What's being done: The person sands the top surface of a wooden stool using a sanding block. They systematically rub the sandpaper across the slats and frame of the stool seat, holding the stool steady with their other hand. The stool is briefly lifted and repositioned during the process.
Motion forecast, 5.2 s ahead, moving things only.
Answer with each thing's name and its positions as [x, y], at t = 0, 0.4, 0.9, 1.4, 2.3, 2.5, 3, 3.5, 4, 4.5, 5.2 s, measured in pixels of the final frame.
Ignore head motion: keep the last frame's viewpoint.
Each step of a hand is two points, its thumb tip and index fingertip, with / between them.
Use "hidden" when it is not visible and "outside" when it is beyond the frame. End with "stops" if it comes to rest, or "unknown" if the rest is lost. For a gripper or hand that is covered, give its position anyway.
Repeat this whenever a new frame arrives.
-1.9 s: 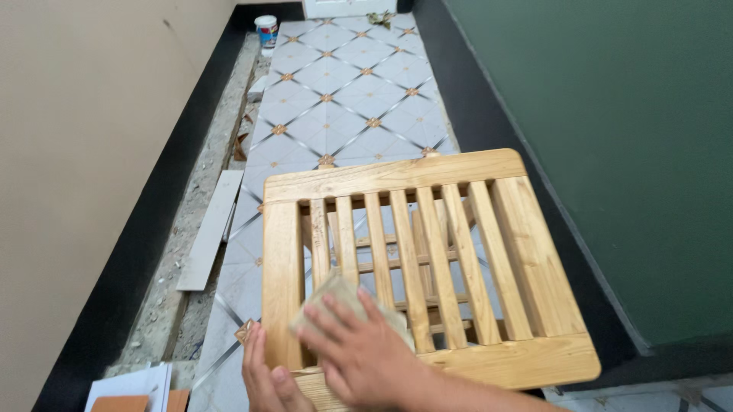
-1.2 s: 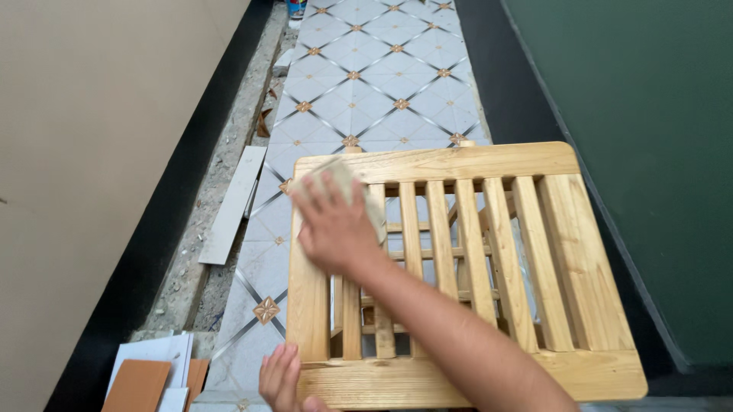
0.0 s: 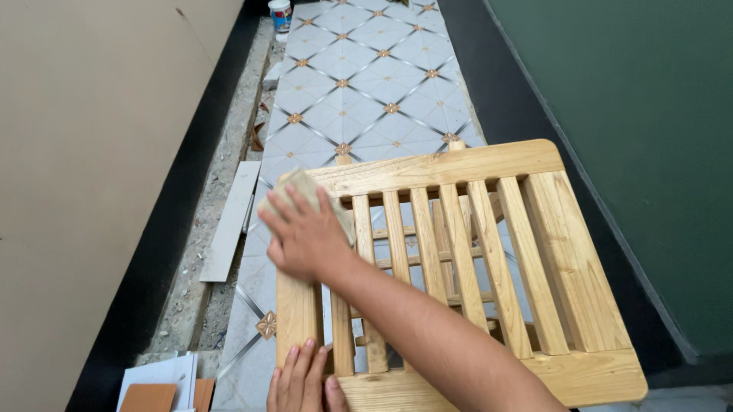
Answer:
folded beige sanding cloth: [304, 209] [457, 163] [580, 220] [594, 354] [281, 320] [285, 249] [426, 171] [508, 152] [558, 192] [594, 323] [568, 211]
slatted wooden stool: [444, 275] [431, 277] [422, 274] [415, 274] [442, 274] [444, 277] [444, 279] [435, 276] [424, 277] [419, 276] [430, 281]
left hand: [327, 378]/[318, 350] [331, 378]/[311, 345] [326, 369]/[302, 340] [317, 370]/[299, 342] [279, 410]/[250, 383] [318, 390]/[283, 368] [325, 392]/[312, 373] [317, 386]/[297, 365] [347, 347]/[318, 315] [351, 347]/[325, 309] [320, 341]/[282, 314]
right hand: [277, 238]/[265, 205] [423, 161]/[424, 133] [554, 229]/[549, 188] [558, 394]/[548, 343] [249, 377]/[231, 337] [252, 286]/[241, 253] [373, 158]/[384, 158] [472, 145]/[472, 146] [535, 202]/[533, 167] [562, 356]/[557, 305] [534, 221]/[532, 183]

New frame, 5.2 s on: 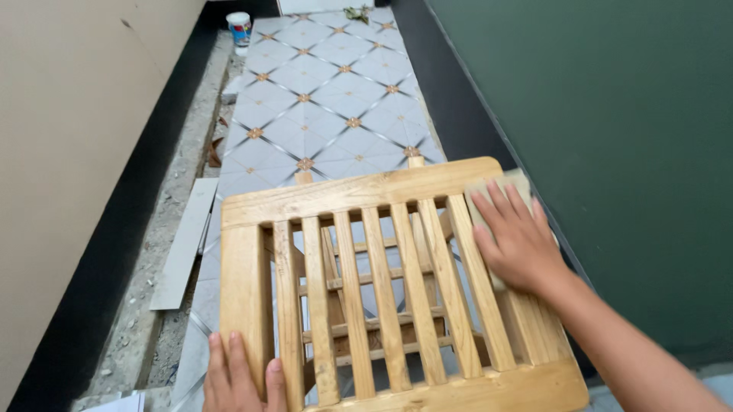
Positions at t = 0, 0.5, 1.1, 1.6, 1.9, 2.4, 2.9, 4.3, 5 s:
folded beige sanding cloth: [510, 217] [489, 158] [525, 281] [526, 293] [498, 191] [517, 266] [508, 344] [512, 346] [461, 275]
slatted wooden stool: [384, 292] [379, 285] [376, 288] [369, 287] [379, 292] [372, 285] stops
left hand: [270, 363]/[227, 337] [265, 356]/[230, 325] [270, 360]/[229, 328] [300, 383]/[267, 337] stops
right hand: [479, 228]/[477, 191] [463, 160]/[463, 136] [503, 307]/[496, 263] [498, 316]/[492, 270] [467, 198]/[471, 162] [495, 287]/[489, 244] [484, 380]/[474, 327] [486, 380]/[492, 332] [431, 296]/[421, 258]

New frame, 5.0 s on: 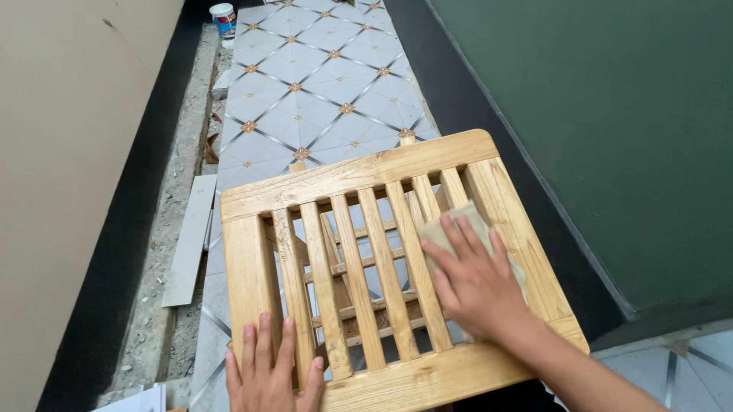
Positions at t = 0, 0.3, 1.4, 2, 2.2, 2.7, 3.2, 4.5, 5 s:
folded beige sanding cloth: [467, 250] [446, 203] [442, 270] [444, 275] [457, 327] [422, 333] [409, 303] [401, 229] [370, 273]
right hand: [439, 272]/[428, 237] [421, 221]/[410, 192] [412, 292]/[399, 255] [413, 300]/[401, 257] [431, 364]/[415, 316] [408, 376]/[392, 335] [384, 327]/[375, 285] [367, 234]/[370, 195] [340, 300]/[335, 257]

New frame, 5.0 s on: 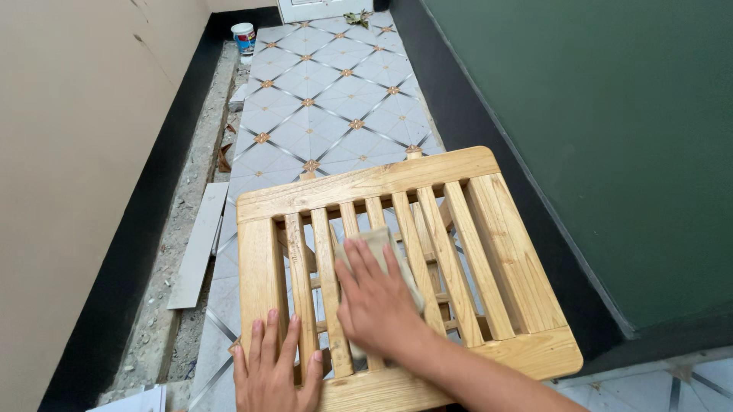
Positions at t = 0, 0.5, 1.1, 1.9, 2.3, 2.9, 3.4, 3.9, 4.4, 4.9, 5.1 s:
folded beige sanding cloth: [376, 275] [389, 318] [376, 238] [348, 296] [345, 311] [296, 238] [321, 249] [300, 260] [297, 231] [284, 346] [279, 273]
left hand: [315, 356]/[292, 318] [316, 354]/[291, 318] [303, 358]/[260, 325] [359, 346]/[338, 305] [373, 320]/[341, 281] [322, 246]/[299, 207] [360, 259]/[341, 214] [338, 267]/[313, 226] [330, 237]/[307, 199] [325, 354]/[293, 312] [313, 271]/[281, 236]
right hand: [345, 300]/[343, 258] [363, 354]/[355, 309] [348, 246]/[346, 215] [356, 312]/[340, 296] [479, 227]/[476, 204] [474, 232]/[468, 212] stops

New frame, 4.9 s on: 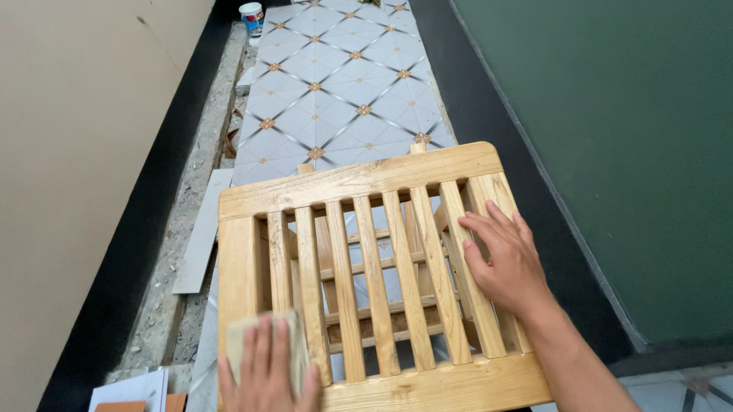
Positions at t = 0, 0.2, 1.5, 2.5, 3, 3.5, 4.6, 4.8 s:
folded beige sanding cloth: [266, 355] [262, 279] [282, 361] [277, 367] [254, 241] [301, 344] [303, 284] [305, 349]
left hand: [308, 363]/[276, 320] [298, 276]/[266, 240] [325, 376]/[296, 333] [319, 381]/[291, 340] [293, 241]/[261, 206] [347, 369]/[317, 315] [336, 300]/[303, 265] [341, 379]/[303, 335]

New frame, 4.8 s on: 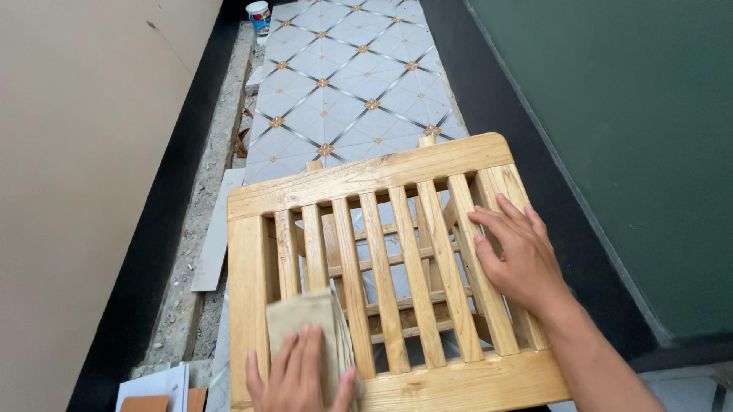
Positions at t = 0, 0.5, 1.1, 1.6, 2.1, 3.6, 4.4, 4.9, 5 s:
folded beige sanding cloth: [309, 341] [306, 298] [301, 231] [308, 312] [316, 374] [313, 362] [305, 229] [303, 363] [302, 374]
left hand: [346, 370]/[308, 327] [335, 296]/[294, 262] [330, 219]/[286, 190] [348, 327]/[300, 284] [356, 403]/[312, 358] [363, 398]/[319, 357] [337, 207]/[305, 171] [347, 364]/[315, 320] [347, 377]/[314, 333]

